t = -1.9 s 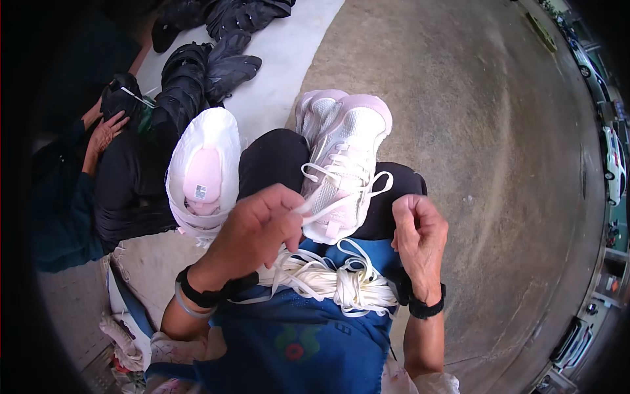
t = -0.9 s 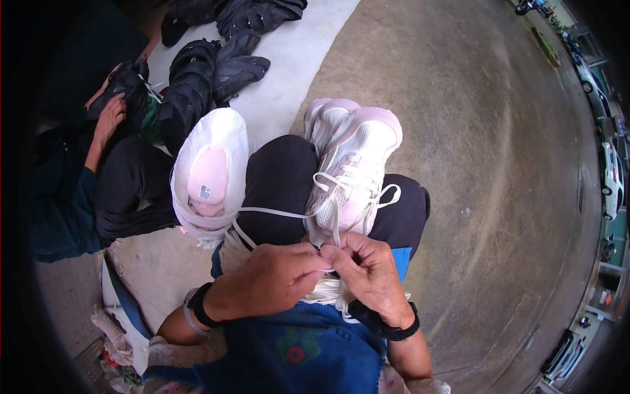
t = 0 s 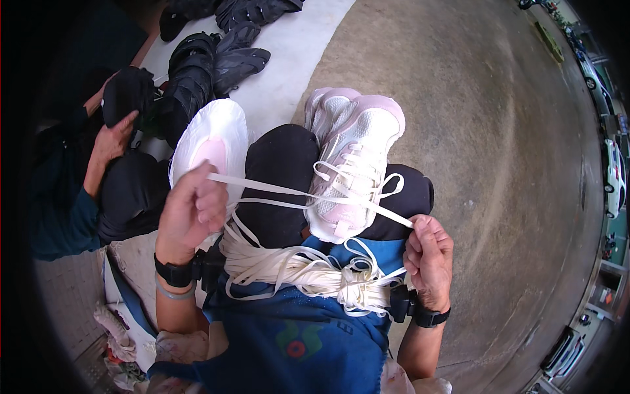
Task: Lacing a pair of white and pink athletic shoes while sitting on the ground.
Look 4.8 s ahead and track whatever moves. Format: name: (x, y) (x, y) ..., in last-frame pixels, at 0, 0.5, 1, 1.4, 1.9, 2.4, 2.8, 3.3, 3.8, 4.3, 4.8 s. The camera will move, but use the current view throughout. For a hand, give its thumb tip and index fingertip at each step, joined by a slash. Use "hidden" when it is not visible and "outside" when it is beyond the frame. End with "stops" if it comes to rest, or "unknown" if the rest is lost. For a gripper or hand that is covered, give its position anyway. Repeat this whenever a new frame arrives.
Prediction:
white flat shoelace: (345, 195) (348, 196) (353, 195) (352, 196) (353, 192) (352, 189) (350, 189) (350, 189) (355, 187) stops
left hand: (209, 165)/(202, 193) (184, 131)/(187, 172) (269, 209)/(277, 196) (276, 239)/(273, 236) (302, 193)/(298, 190) (307, 186)/(302, 181) (310, 185)/(307, 182) (309, 181)/(305, 179) (315, 192)/(314, 178) (315, 200)/(315, 178) (311, 197)/(328, 184)
right hand: (421, 219)/(406, 225) (448, 215)/(440, 203) (399, 267)/(389, 250) (388, 261)/(385, 254) (385, 216)/(386, 206) (386, 218)/(387, 215) (385, 215)/(385, 210) (386, 212)/(385, 214) (376, 218)/(384, 209) (362, 222)/(383, 208) (369, 217)/(380, 202)

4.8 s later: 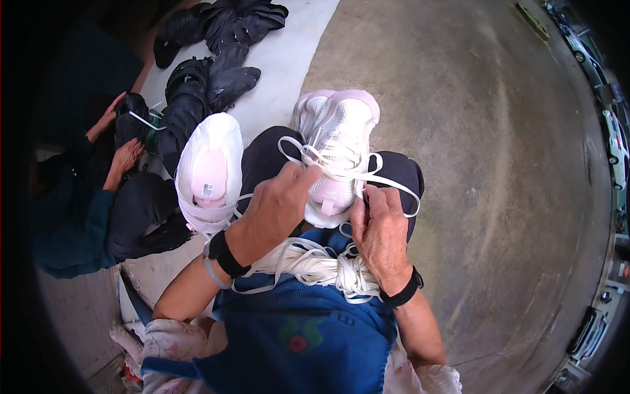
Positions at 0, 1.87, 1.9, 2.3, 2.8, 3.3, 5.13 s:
white flat shoelace: (340, 171) (341, 170) (340, 170) (350, 159) (333, 169) (336, 161) (346, 166)
left hand: (302, 189)/(315, 175) (320, 194)/(319, 202) (316, 194)/(316, 202) (337, 152)/(342, 152) (291, 151)/(294, 140) (302, 165)/(299, 161) (323, 174)/(320, 160)
right hand: (358, 202)/(367, 187) (349, 209)/(357, 188) (347, 210)/(355, 188) (347, 174)/(350, 183) (383, 164)/(379, 160) (367, 180)/(371, 170) (363, 203)/(363, 186)

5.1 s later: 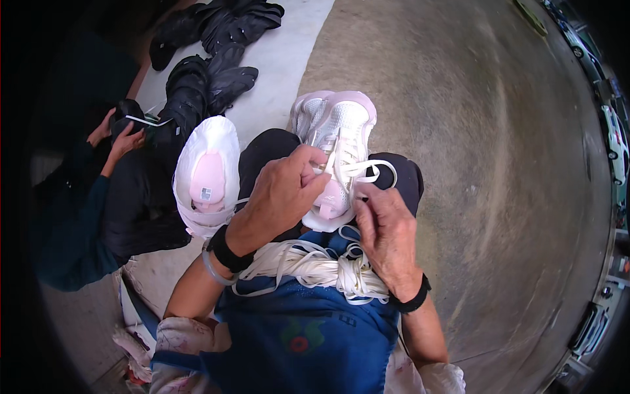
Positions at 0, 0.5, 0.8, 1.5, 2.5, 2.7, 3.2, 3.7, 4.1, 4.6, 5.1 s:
white flat shoelace: (345, 169) (345, 170) (338, 166) (336, 183) (334, 174) (337, 174) (340, 179) (337, 179) stops
left hand: (322, 178)/(318, 164) (316, 172)/(316, 162) (316, 184)/(318, 168) (313, 208)/(316, 200) (300, 183)/(302, 172) (308, 178)/(309, 167) (310, 187)/(306, 186) (310, 186)/(303, 187) (309, 182)/(301, 187) (313, 183)/(309, 180) (301, 176)/(301, 171)
right hand: (362, 206)/(362, 189) (364, 207)/(369, 180) (364, 181)/(365, 160) (356, 233)/(356, 229) (360, 212)/(361, 187) (351, 215)/(346, 186) (350, 228)/(345, 183) (344, 240)/(336, 198) (346, 237)/(339, 202) (362, 216)/(357, 181) (354, 235)/(345, 212)

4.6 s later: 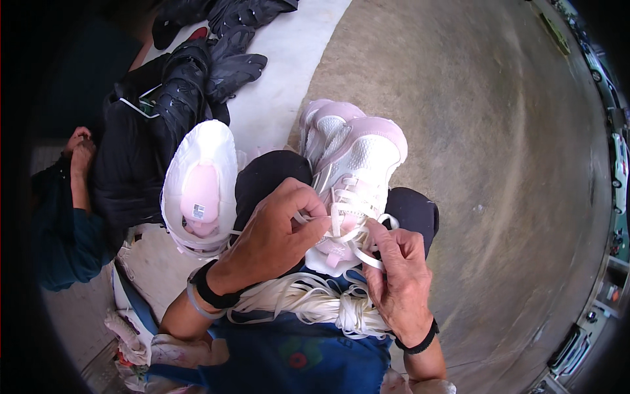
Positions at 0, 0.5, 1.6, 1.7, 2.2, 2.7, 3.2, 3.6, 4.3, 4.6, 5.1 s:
white flat shoelace: (351, 219) (350, 219) (348, 221) (352, 223) (350, 225) (351, 227) (352, 222) (344, 228) (328, 218) (325, 218) (321, 216)
left hand: (323, 223)/(318, 219) (310, 214)/(311, 208) (311, 200)/(311, 200) (312, 205)/(310, 202) (310, 209)/(310, 204) (308, 221)/(307, 207) (308, 221)/(306, 208) (313, 205)/(310, 219) (299, 184)/(309, 189) (311, 175)/(299, 195) (303, 165)/(272, 180)
right hand: (373, 261)/(374, 227) (362, 283)/(357, 262) (383, 291)/(376, 279) (423, 274)/(421, 263) (398, 264)/(396, 260) (382, 269)/(384, 264) (425, 258)/(425, 248) (375, 301)/(377, 285) (352, 240)/(354, 228) (348, 241)/(352, 231) (360, 255)/(376, 261)

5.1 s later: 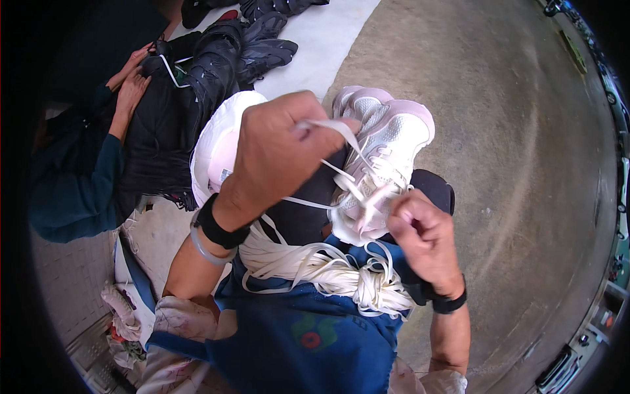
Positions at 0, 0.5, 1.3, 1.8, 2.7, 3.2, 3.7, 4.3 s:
white flat shoelace: (356, 179) (350, 177) (348, 185) (366, 183) (373, 180) (377, 180) (381, 178) (384, 182)
left hand: (348, 128)/(317, 140) (315, 107)/(272, 120) (140, 65)/(132, 87) (312, 191)/(304, 199) (339, 183)/(338, 181) (349, 191)/(361, 183) (355, 190)/(359, 173) (352, 188)/(354, 176)
right hand: (386, 223)/(400, 229) (393, 255)/(398, 253) (385, 244)/(380, 238) (360, 262)/(347, 256) (391, 208)/(399, 193) (396, 215)/(403, 217) (403, 223)/(407, 223) (418, 210)/(417, 204)

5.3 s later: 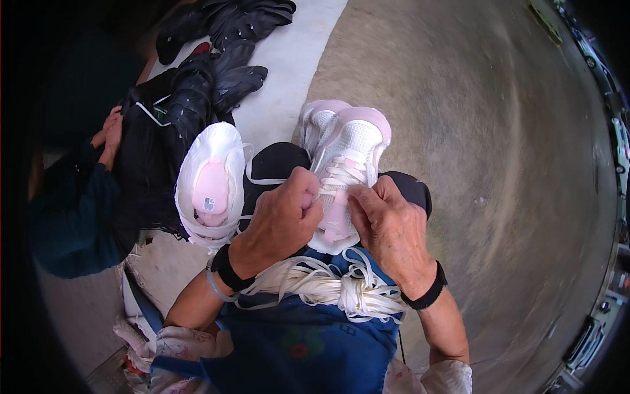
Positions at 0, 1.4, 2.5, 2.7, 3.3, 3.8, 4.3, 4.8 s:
white flat shoelace: (341, 180) (366, 202) (366, 194) (369, 192) (363, 191) stops
left hand: (319, 200)/(310, 190) (321, 203)/(329, 193) (321, 194)/(323, 187) (322, 196)/(329, 188) (323, 204)/(331, 191) (324, 204)/(322, 194) (331, 192)/(326, 185) (326, 211)/(328, 201)
right hand: (355, 210)/(354, 195) (541, 208)/(521, 230) (437, 188)/(428, 197) (537, 176)/(503, 165) (409, 177)/(413, 175) (374, 212)/(381, 206) (395, 222)/(394, 227) (394, 202)/(391, 202)

